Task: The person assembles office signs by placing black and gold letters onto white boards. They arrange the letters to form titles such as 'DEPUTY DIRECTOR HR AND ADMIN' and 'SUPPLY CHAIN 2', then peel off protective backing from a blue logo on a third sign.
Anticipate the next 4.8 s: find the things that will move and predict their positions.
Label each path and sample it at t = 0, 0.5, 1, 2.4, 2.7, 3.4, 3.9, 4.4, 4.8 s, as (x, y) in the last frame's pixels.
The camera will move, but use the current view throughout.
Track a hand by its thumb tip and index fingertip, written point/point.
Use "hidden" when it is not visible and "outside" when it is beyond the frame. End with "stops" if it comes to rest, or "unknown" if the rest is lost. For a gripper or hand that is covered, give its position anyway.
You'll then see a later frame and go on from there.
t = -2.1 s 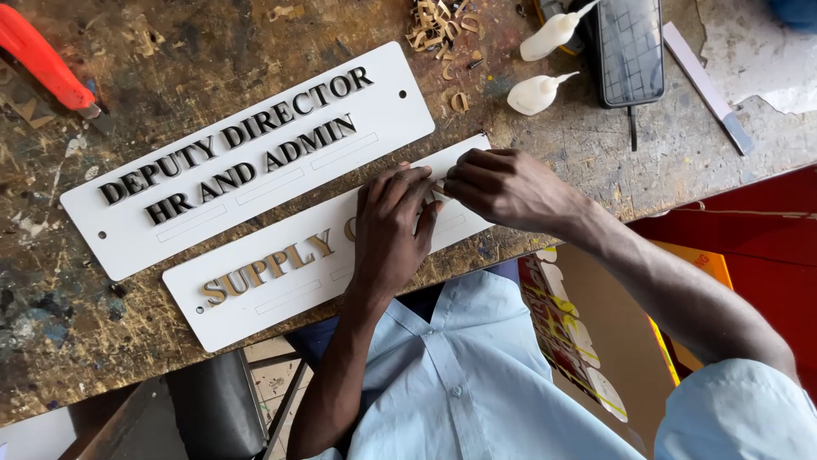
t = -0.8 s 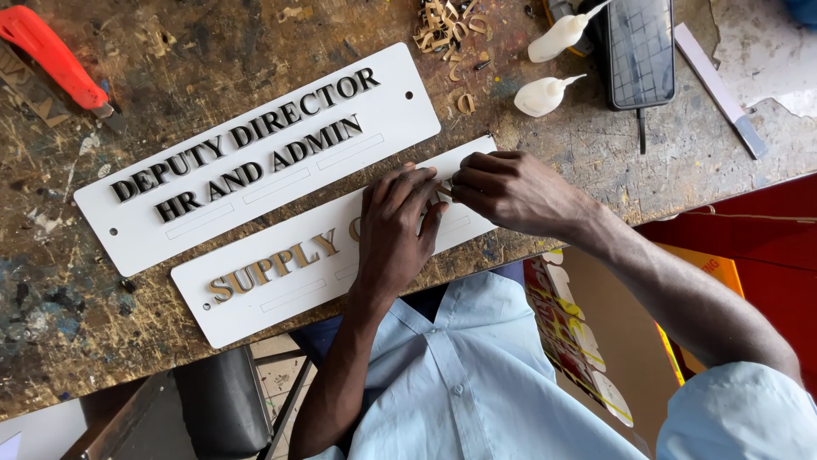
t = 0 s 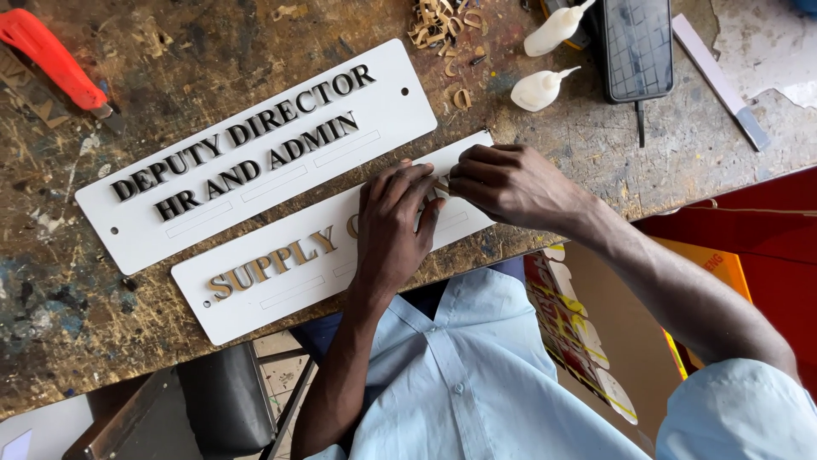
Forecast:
left hand: (442, 200)/(436, 181) (444, 201)/(436, 181) (443, 201)/(436, 181) (453, 190)/(452, 192) (436, 185)/(438, 184) (437, 204)/(437, 202) (406, 176)/(412, 150) (424, 215)/(417, 192) (422, 214)/(416, 190)
right hand: (457, 191)/(451, 189) (457, 195)/(453, 192) (453, 189)/(451, 189) (470, 173)/(462, 168) (471, 166)/(464, 164) (448, 214)/(440, 210) (470, 103)/(456, 72) (445, 183)/(434, 182) (433, 191)/(431, 185)

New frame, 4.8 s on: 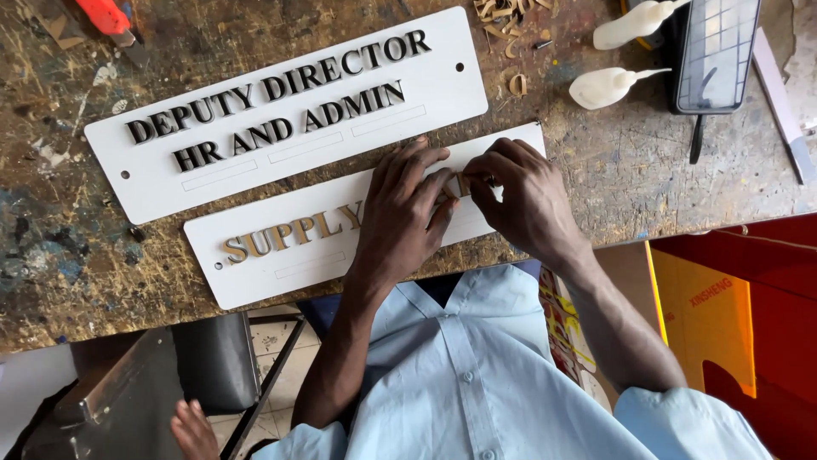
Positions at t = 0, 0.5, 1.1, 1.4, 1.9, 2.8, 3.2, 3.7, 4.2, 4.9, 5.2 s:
white SUPPLY CHAIN 2 sign board: (378, 215) (383, 211) (395, 206) stops
left hand: (454, 200)/(452, 174) (466, 193)/(466, 171) (479, 187)/(477, 164) (478, 188)/(479, 164) (484, 185)/(481, 166) (480, 186)/(478, 164) (478, 188)/(480, 152) (479, 189)/(480, 161) (466, 195)/(469, 165) (453, 198)/(448, 172) (451, 198)/(448, 172)
right hand: (469, 177)/(468, 171) (476, 177)/(475, 171) (488, 174)/(484, 165) (488, 174)/(483, 166) (488, 173)/(486, 168) (492, 177)/(483, 165) (489, 170)/(483, 164) (511, 182)/(504, 177) (553, 65)/(553, 12) (494, 162)/(486, 158) (475, 175)/(467, 172)

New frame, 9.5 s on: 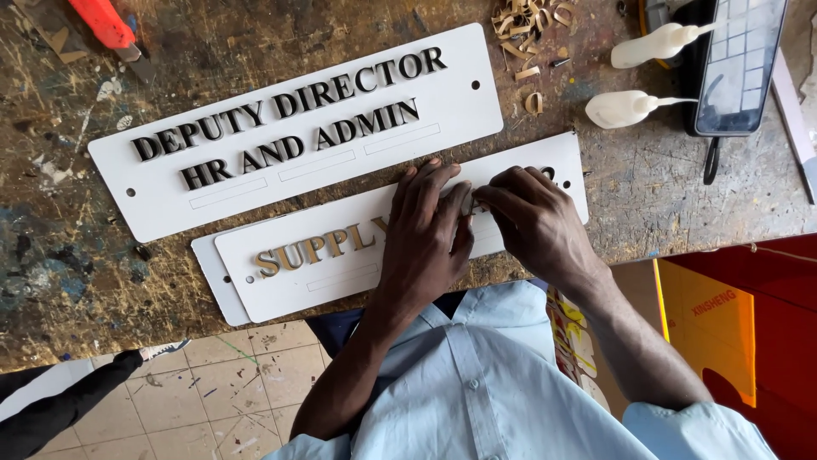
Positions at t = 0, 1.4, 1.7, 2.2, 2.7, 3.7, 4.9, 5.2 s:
right hand: (487, 202)/(474, 194) (490, 204)/(472, 193) (488, 202)/(473, 195) (497, 204)/(474, 195) (492, 198)/(487, 189) (484, 198)/(479, 193) (515, 200)/(507, 193) (575, 114)/(610, 46)

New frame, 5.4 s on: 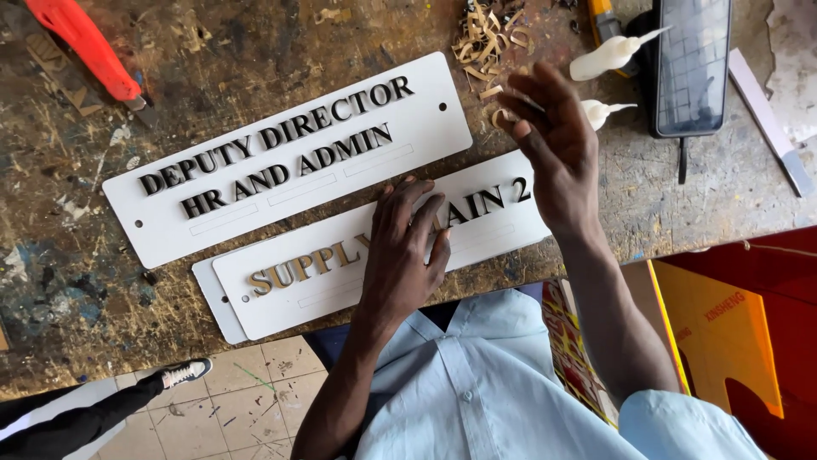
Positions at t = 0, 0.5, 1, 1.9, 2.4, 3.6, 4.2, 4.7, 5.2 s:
left hand: (443, 229)/(443, 200) (419, 236)/(407, 211) (423, 236)/(420, 217) (423, 217)/(431, 214) (424, 216)/(436, 207) (421, 221)/(425, 223) (427, 213)/(428, 214) (426, 211)/(433, 209) (428, 209)/(434, 206)
right hand: (518, 125)/(533, 69) (443, 205)/(432, 203) (441, 200)/(444, 200) (448, 178)/(451, 172) stops

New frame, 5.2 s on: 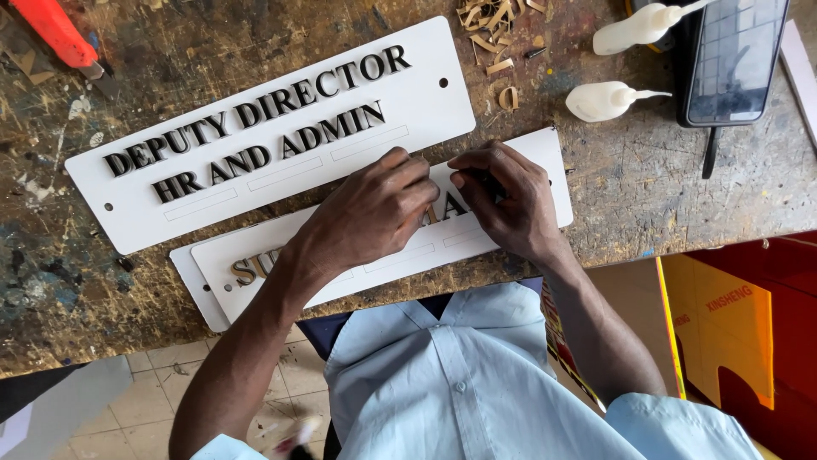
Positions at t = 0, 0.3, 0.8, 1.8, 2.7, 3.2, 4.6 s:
left hand: (426, 202)/(432, 198) (421, 200)/(430, 194) (423, 208)/(425, 204) (417, 201)/(426, 199) (418, 215)/(415, 204) (406, 216)/(402, 219) (391, 214)/(404, 198)
right hand: (453, 171)/(449, 166) (454, 170)/(449, 167) (453, 174)/(448, 169) (454, 172)/(448, 169) (448, 190)/(441, 187) (436, 213)/(418, 214) (548, 77)/(532, 31)

